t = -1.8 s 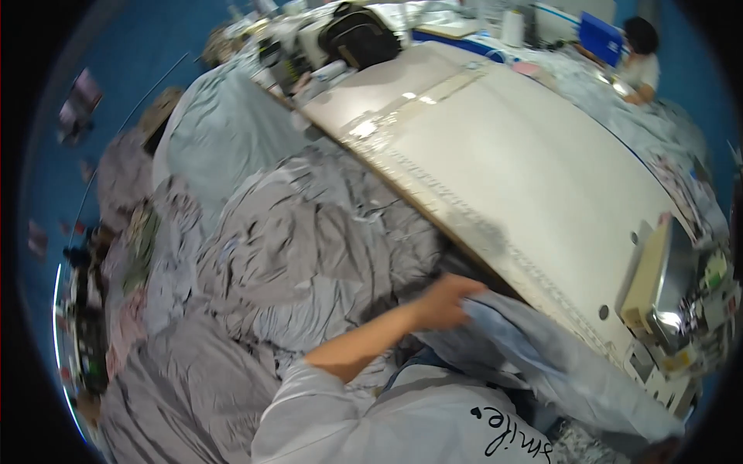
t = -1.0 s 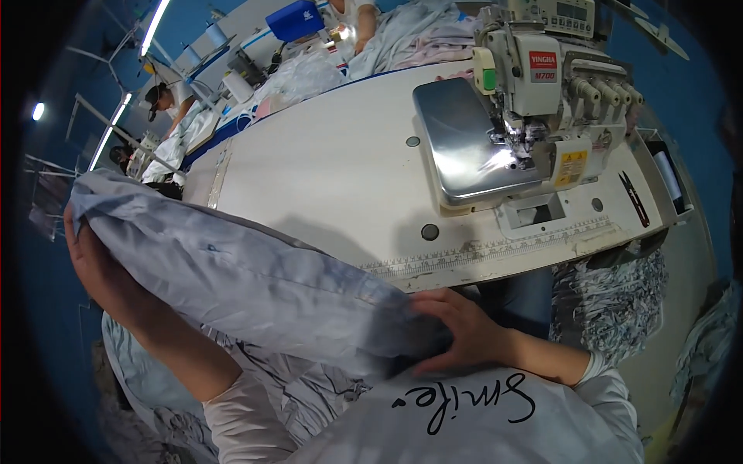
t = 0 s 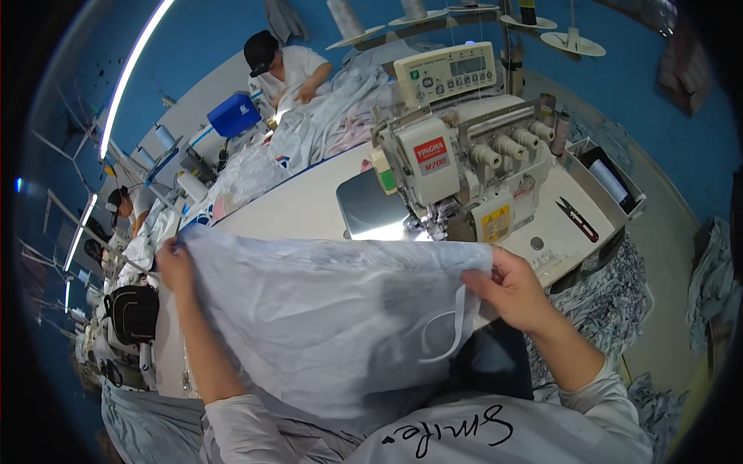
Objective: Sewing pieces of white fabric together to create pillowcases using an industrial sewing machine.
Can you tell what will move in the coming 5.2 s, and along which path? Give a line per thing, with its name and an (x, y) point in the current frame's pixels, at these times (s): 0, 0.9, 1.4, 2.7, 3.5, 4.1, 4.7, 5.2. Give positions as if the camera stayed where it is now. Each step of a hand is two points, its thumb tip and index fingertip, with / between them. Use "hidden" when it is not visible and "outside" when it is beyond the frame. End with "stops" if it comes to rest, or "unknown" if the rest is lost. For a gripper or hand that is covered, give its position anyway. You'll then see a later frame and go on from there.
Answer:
pale gray-white fabric cover with ties: (331, 313) (342, 324) (360, 322) (335, 299) (364, 309) (371, 303) (351, 284) (324, 264)
left hand: (181, 244)/(168, 239) (424, 262)/(424, 252) (430, 246)/(422, 237) (414, 291)/(433, 276) (344, 377)/(316, 338) (249, 345)/(236, 338) (191, 253)/(184, 250) (137, 174)/(134, 159)
right hand: (464, 286)/(457, 271) (458, 265)/(458, 249) (458, 248)/(457, 236) (457, 286)/(455, 293) (448, 279)/(459, 291) (452, 278)/(459, 293) stops

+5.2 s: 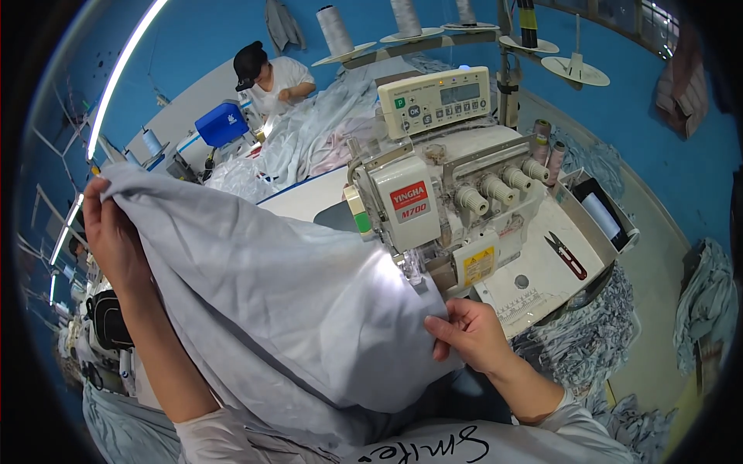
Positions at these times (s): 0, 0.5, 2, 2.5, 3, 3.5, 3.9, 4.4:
pale gray-white fabric cover with ties: (290, 307) (260, 280) (281, 292) (318, 308) (310, 322) (306, 291) (324, 319) (315, 316)
left hand: (108, 194)/(105, 179) (83, 98)/(88, 84) (119, 162)/(123, 156) (263, 374)/(258, 371) (133, 248)/(131, 246) (151, 194)/(148, 192) (241, 350)/(243, 339) (152, 252)/(160, 256)

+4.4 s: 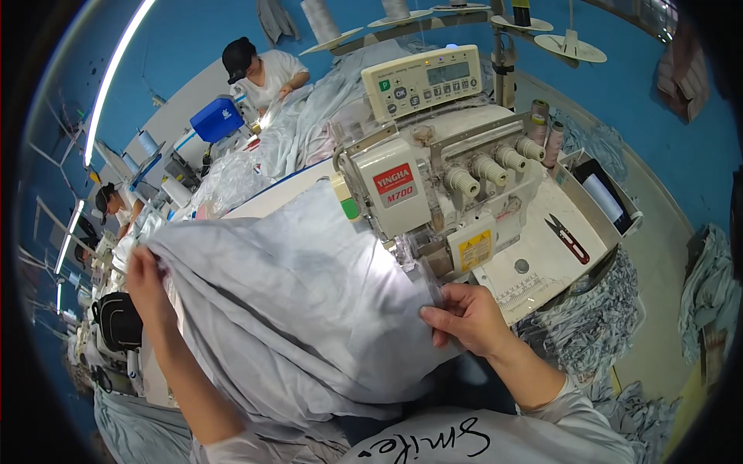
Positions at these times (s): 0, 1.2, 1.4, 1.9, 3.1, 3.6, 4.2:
pale gray-white fabric cover with ties: (308, 307) (320, 317) (322, 317) (301, 295) (260, 272) (301, 300) (292, 302)
left hand: (147, 252)/(155, 256) (316, 365)/(309, 350) (242, 305)/(242, 301) (160, 165)/(159, 158) (67, 129)/(64, 133) (227, 243)/(210, 223) (263, 245)/(254, 224)
right hand: (426, 313)/(428, 317) (422, 314)/(433, 322) (423, 313)/(433, 319) (424, 313)/(432, 318) (422, 316)/(433, 320) (425, 307)/(431, 317) (461, 332)/(470, 311)

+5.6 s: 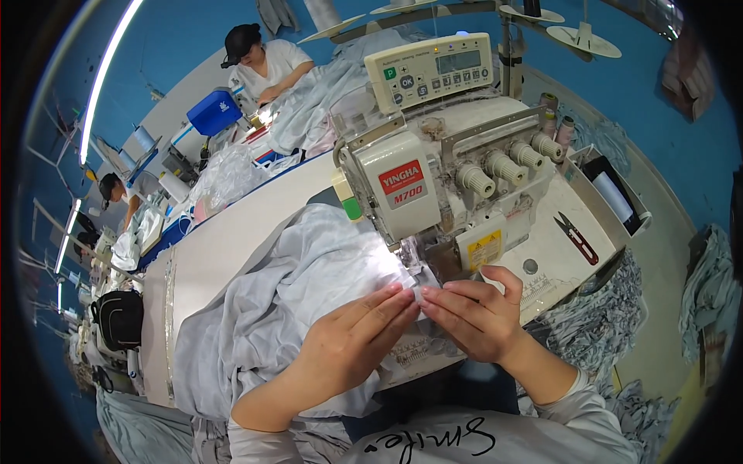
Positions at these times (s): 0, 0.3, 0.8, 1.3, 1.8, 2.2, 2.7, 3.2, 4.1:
pale gray-white fabric cover with ties: (296, 307) (281, 302) (268, 337) (289, 356) (300, 360) (311, 364) (339, 349) (325, 327) (309, 301)
left hand: (392, 330)/(412, 305) (374, 311)/(397, 281) (342, 297)/(345, 267) (340, 317)/(353, 283) (389, 329)/(400, 302) (391, 318)/(397, 289) (305, 376)/(292, 373) (215, 301)/(215, 297) (202, 163)/(205, 169)
right hand: (443, 315)/(434, 302) (405, 369)/(391, 354) (435, 430)/(437, 423) (430, 411)/(439, 400) (438, 342)/(441, 337) (434, 326)/(440, 334) (428, 318)/(434, 324) (432, 316)/(436, 324) (411, 358)/(408, 362)

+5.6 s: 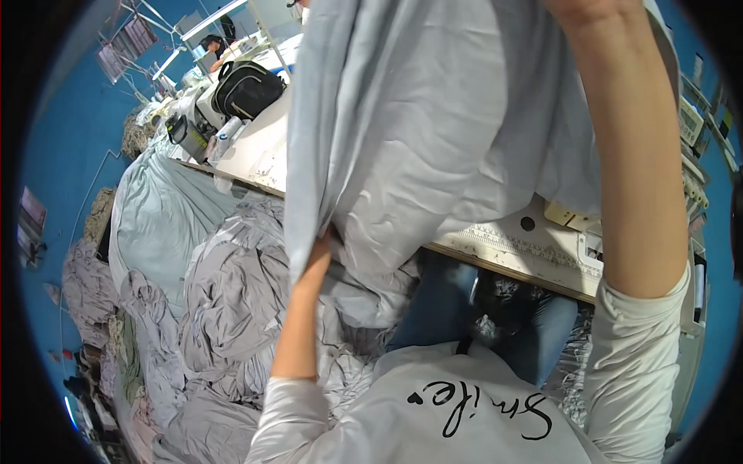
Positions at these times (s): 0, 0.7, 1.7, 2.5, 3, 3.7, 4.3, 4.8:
pale gray-white fabric cover with ties: (430, 139) (656, 185) (533, 211) (530, 179) (529, 145) (539, 169) (572, 169) (532, 176)
left hand: (334, 235)/(318, 233) outside (452, 261)/(453, 245) (406, 40)/(402, 44) outside (452, 216)/(458, 197) (486, 33)/(484, 33) (475, 206)/(482, 198)

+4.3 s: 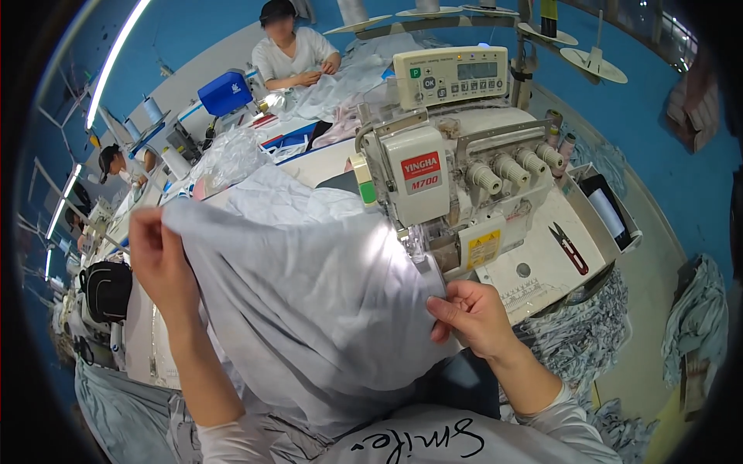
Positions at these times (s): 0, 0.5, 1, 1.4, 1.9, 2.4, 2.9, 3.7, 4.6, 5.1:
pale gray-white fabric cover with ties: (319, 296) (311, 297) (304, 284) (293, 255) (314, 301) (296, 264) (319, 293) (323, 268) (288, 227) (317, 257)
left hand: (170, 215)/(170, 216) (291, 343)/(290, 334) (164, 196)/(164, 183) (164, 111)/(161, 108) (235, 268)/(235, 269) (170, 113)/(166, 113) (269, 294)/(271, 280) (211, 124)/(209, 115) (135, 60)/(136, 56) (317, 272)/(311, 240)

